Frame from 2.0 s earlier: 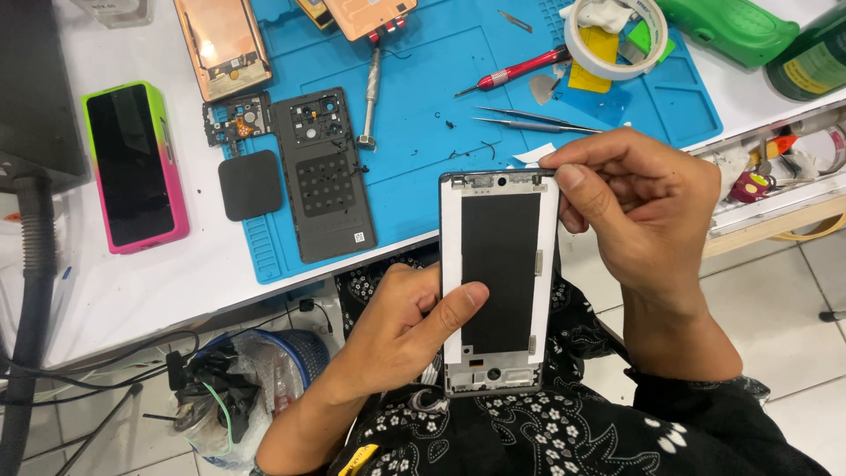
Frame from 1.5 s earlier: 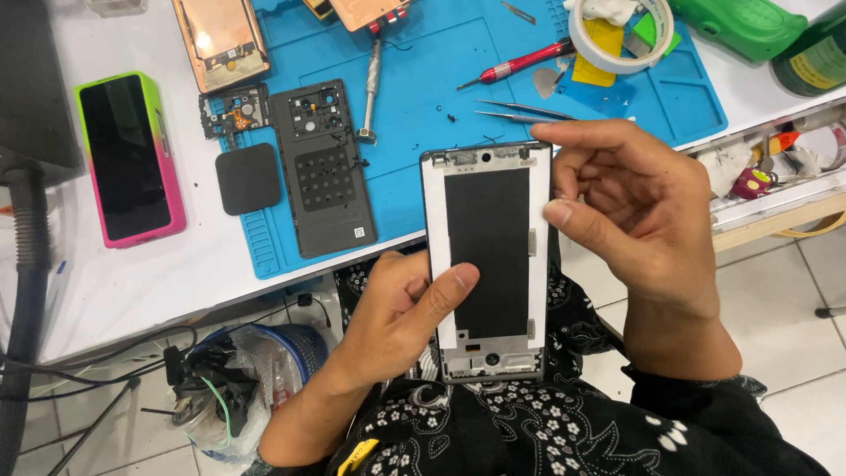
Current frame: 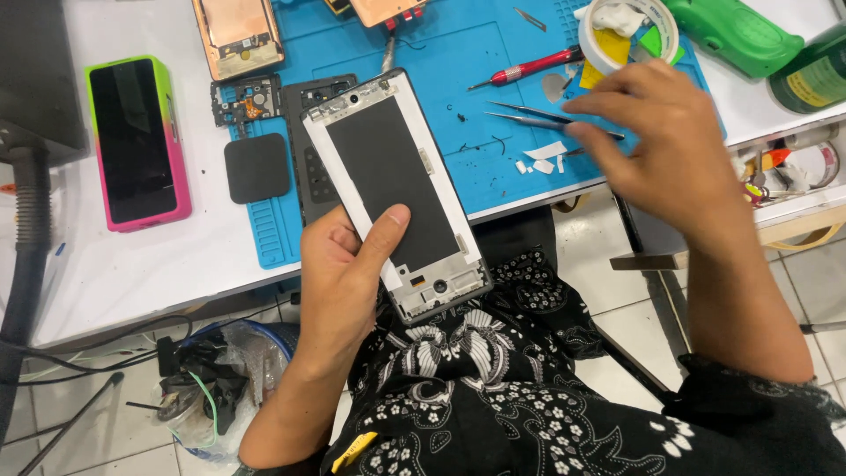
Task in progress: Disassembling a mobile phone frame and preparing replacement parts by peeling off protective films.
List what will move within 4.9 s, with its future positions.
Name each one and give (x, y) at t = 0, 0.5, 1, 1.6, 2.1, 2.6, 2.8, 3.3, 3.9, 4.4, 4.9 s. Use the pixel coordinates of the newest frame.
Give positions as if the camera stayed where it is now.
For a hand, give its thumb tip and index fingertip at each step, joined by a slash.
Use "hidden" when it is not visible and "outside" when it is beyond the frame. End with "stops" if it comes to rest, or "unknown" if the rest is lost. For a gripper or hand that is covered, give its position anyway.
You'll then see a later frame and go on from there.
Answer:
phone mid-frame with black centre panel: (395, 194) (402, 177) (414, 162) (437, 161) (459, 177) (474, 200) (478, 217) (467, 233) (455, 198) (375, 157) (369, 168)
metal tweezers: (545, 119) (585, 112) (575, 254) (496, 201) (580, 185) (599, 212) (597, 225) (584, 245) (578, 230) (525, 232) (501, 243)
white adhesive backing strip: (438, 169) (443, 147) (453, 133) (475, 127) (501, 151) (519, 168) (516, 179) (509, 200) (504, 171) (428, 134) (423, 141)
white adhesive backing strip: (348, 196) (358, 185) (372, 172) (394, 168) (410, 173) (431, 207) (447, 244) (431, 257) (403, 196) (321, 172) (315, 181)
left hand: (401, 211)/(408, 203) (413, 208)/(424, 182) (412, 184)/(386, 233) (402, 189)/(411, 249) (413, 194)/(395, 248) (449, 239)/(392, 290) (416, 220)/(376, 271) (352, 189)/(381, 248) (473, 239)/(466, 252) (402, 189)/(399, 180) (402, 200)/(394, 207)
right hand: (571, 125)/(567, 108) (585, 111)/(593, 86) (516, 256)/(547, 205) (443, 246)/(520, 215) (520, 201)/(528, 166) (541, 222)/(544, 186) (544, 230)/(540, 200) (535, 245)/(537, 219) (515, 228)/(522, 205) (570, 238)/(529, 198) (595, 229)/(517, 215)

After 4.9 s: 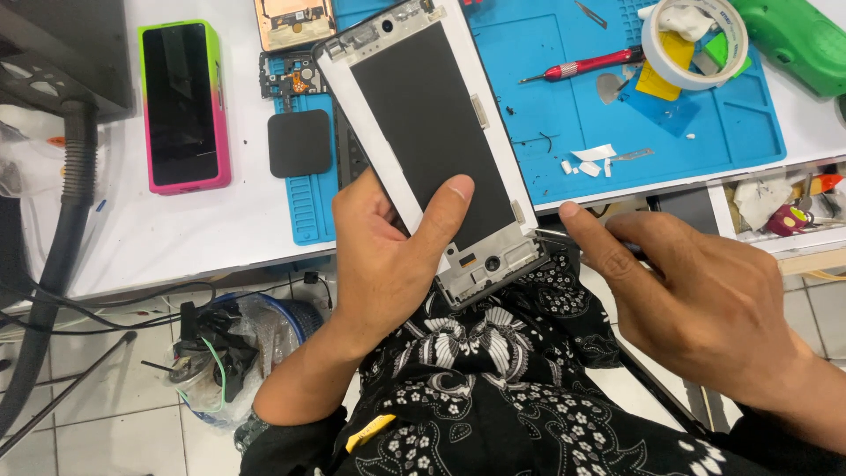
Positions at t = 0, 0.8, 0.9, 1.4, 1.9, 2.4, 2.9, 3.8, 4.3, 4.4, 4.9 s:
phone mid-frame with black centre panel: (430, 148) (436, 156) (437, 158) (424, 153) (422, 157) (423, 161) (418, 162) (418, 166) stops
metal tweezers: (562, 237) (554, 233) (564, 237) (556, 246) (553, 243) (554, 254) (549, 254) (609, 269) (602, 271) (601, 271) (592, 272)
white adhesive backing strip: (489, 126) (492, 133) (492, 133) (482, 130) (481, 133) (484, 136) (479, 136) (480, 142) stops
white adhesive backing strip: (374, 156) (382, 161) (382, 161) (369, 166) (368, 169) (368, 172) (364, 172) (365, 183) stops
left hand: (460, 183)/(449, 191) (461, 191)/(450, 200) (463, 191)/(452, 201) (457, 194)/(440, 213) (454, 197)/(437, 213) (457, 203)/(445, 209) (451, 202)/(435, 218) (454, 208)/(428, 246) (455, 210)/(429, 248) (454, 211)/(430, 244) (451, 209)/(432, 233)
right hand: (651, 233)/(573, 212) (653, 233)/(563, 213) (640, 223)/(574, 208) (627, 242)/(565, 218) (608, 235)/(567, 212) (614, 251)/(566, 227) (624, 251)/(562, 225) (617, 256)/(552, 238) (624, 259)/(550, 243) (628, 259)/(550, 244) (640, 271)/(545, 245)

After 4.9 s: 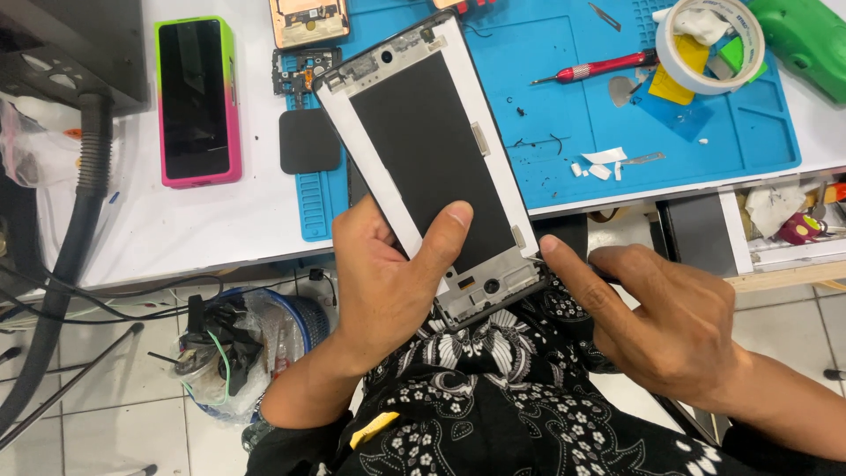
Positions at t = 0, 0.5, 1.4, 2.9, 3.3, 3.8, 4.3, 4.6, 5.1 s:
phone mid-frame with black centre panel: (428, 167) (429, 167) (427, 168) (473, 231) (475, 234) (458, 149) (532, 230) (535, 290) (530, 267)
metal tweezers: (601, 274) (547, 260) (549, 263) hidden (656, 150) (659, 241) (770, 149) (680, 169) (665, 135)
white adhesive backing strip: (490, 143) (492, 145) (490, 144) hidden (573, 86) stops
white adhesive backing strip: (375, 178) (376, 180) (373, 180) (423, 208) (427, 216) (414, 185) (536, 296) (554, 340) (548, 307)
left hand: (461, 207)/(441, 231) (461, 211)/(440, 238) (460, 210)/(435, 242) (483, 254)/(443, 280) (484, 257)/(452, 281) (452, 225)/(480, 192) (435, 253)/(458, 256) (510, 269)/(548, 265) (527, 271)/(537, 247)
right hand: (650, 275)/(554, 246) (645, 260)/(563, 246) (641, 261)/(563, 243) (760, 82)/(731, 36) (655, 163)/(638, 100) (594, 232)/(577, 221) (690, 162)/(673, 157) (622, 209)/(598, 197) (607, 180)/(591, 166)

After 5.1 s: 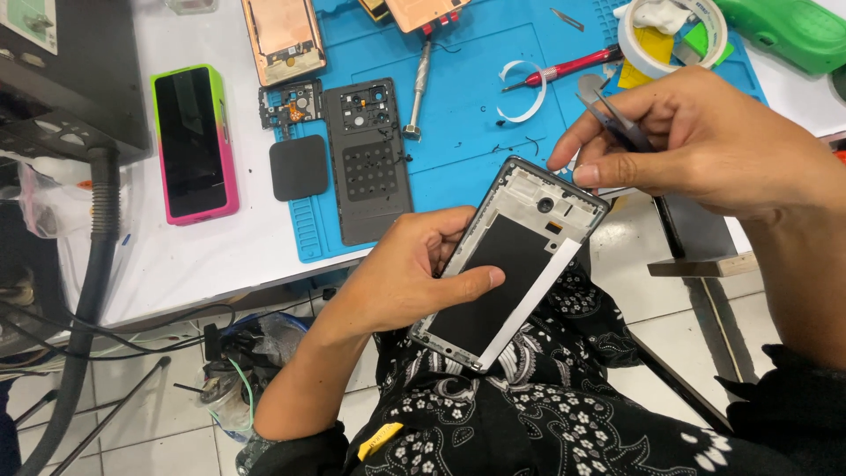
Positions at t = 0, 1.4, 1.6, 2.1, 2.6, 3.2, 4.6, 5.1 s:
phone mid-frame with black centre panel: (509, 267) (422, 168) (422, 169) (421, 170) (426, 171) (439, 176) (471, 222) (468, 218)
metal tweezers: (621, 128) (506, 275) (500, 276) (502, 277) (505, 274) (512, 269) hidden hidden
white adhesive backing strip: (529, 304) (472, 174) (471, 175) (471, 176) (475, 177) (487, 182) hidden (539, 82)
left hand: (504, 271)/(513, 248) (424, 174)/(416, 132) (423, 174)/(415, 134) (424, 175)/(417, 135) (427, 177)/(420, 138) (442, 183)/(436, 142) (473, 221)/(474, 187) (467, 232)/(467, 191)
right hand: (573, 177)/(557, 165) (600, 268)/(560, 250) (597, 270)/(558, 247) (602, 271)/(555, 250) (605, 258)/(566, 251) (598, 255)/(566, 252) outside/(806, 1) (649, 62)/(626, 23)

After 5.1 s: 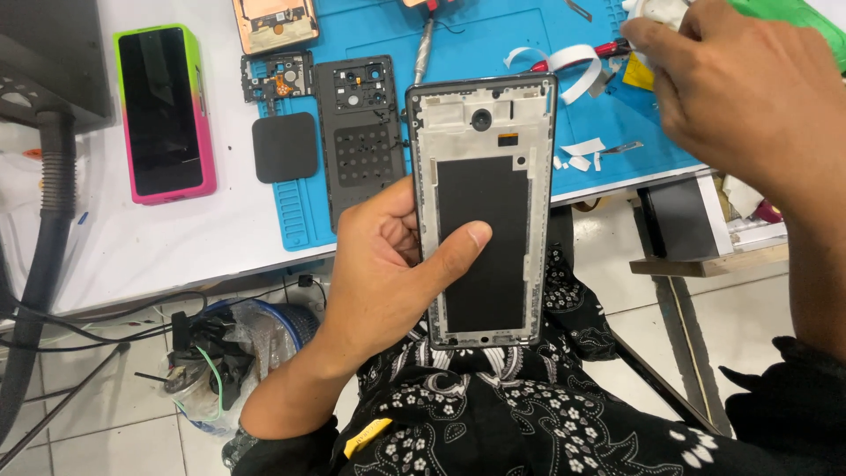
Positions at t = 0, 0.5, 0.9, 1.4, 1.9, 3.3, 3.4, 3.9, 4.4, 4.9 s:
phone mid-frame with black centre panel: (481, 214) (467, 189) (465, 185) (490, 206) (530, 259) (533, 86) (543, 74) (518, 89) (501, 96) (497, 103)
metal tweezers: hidden hidden (601, 100) (621, 99) stops
left hand: (481, 229)/(479, 185) (469, 198)/(463, 153) (474, 205)/(463, 160) (492, 232)/(485, 187) (528, 268)/(538, 235) (209, 242)/(196, 192) (226, 241)/(197, 193) (244, 296)/(231, 330) (271, 280)/(257, 313) (280, 277)/(267, 311)
right hand: (660, 60)/(640, 17) (691, 93)/(675, 45) (657, 113)/(619, 86) (685, 92)/(688, 75) (599, 139)/(562, 160) (650, 75)/(653, 88) (663, 67)/(665, 84) (622, 75)/(626, 85) (598, 87)/(601, 100) (597, 86)/(594, 104)

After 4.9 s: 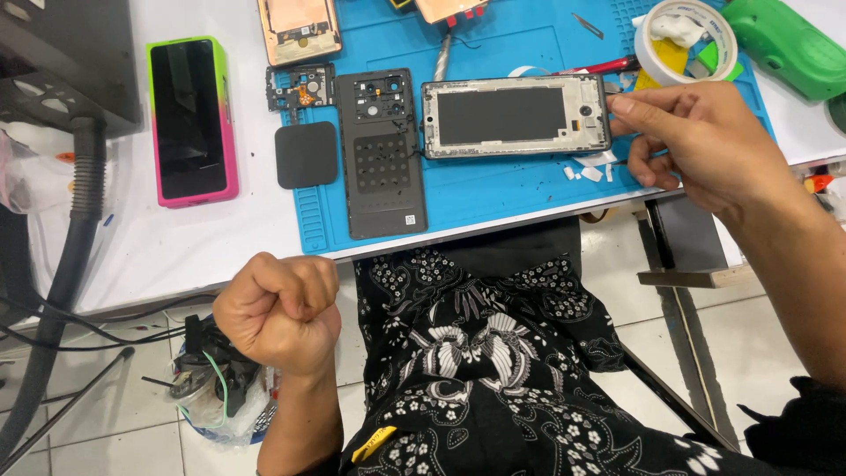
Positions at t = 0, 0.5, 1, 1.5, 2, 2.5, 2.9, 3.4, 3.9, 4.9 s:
phone mid-frame with black centre panel: (516, 116) (522, 118) (528, 128) stops
copper-backed replacement screen with stickers: (451, 8) (451, 8) (451, 8) (451, 8) outside (305, 58) (342, 205) (448, 260) (489, 308) (493, 328)
left hand: (308, 280)/(296, 312) (322, 280)/(307, 306) (324, 283)/(311, 307) (309, 301)/(297, 332) (307, 304)/(299, 329) (257, 248)/(298, 202) (312, 239)/(299, 199) (418, 293)/(425, 256) (429, 258)/(429, 218) (420, 265)/(436, 242)
right hand: (613, 102)/(610, 118) (626, 104)/(618, 123) (658, 79)/(653, 94) outside outside (410, 113)/(398, 58) (424, 260)/(415, 220) (450, 265)/(440, 230) (496, 309)/(486, 276) (499, 322)/(487, 292)

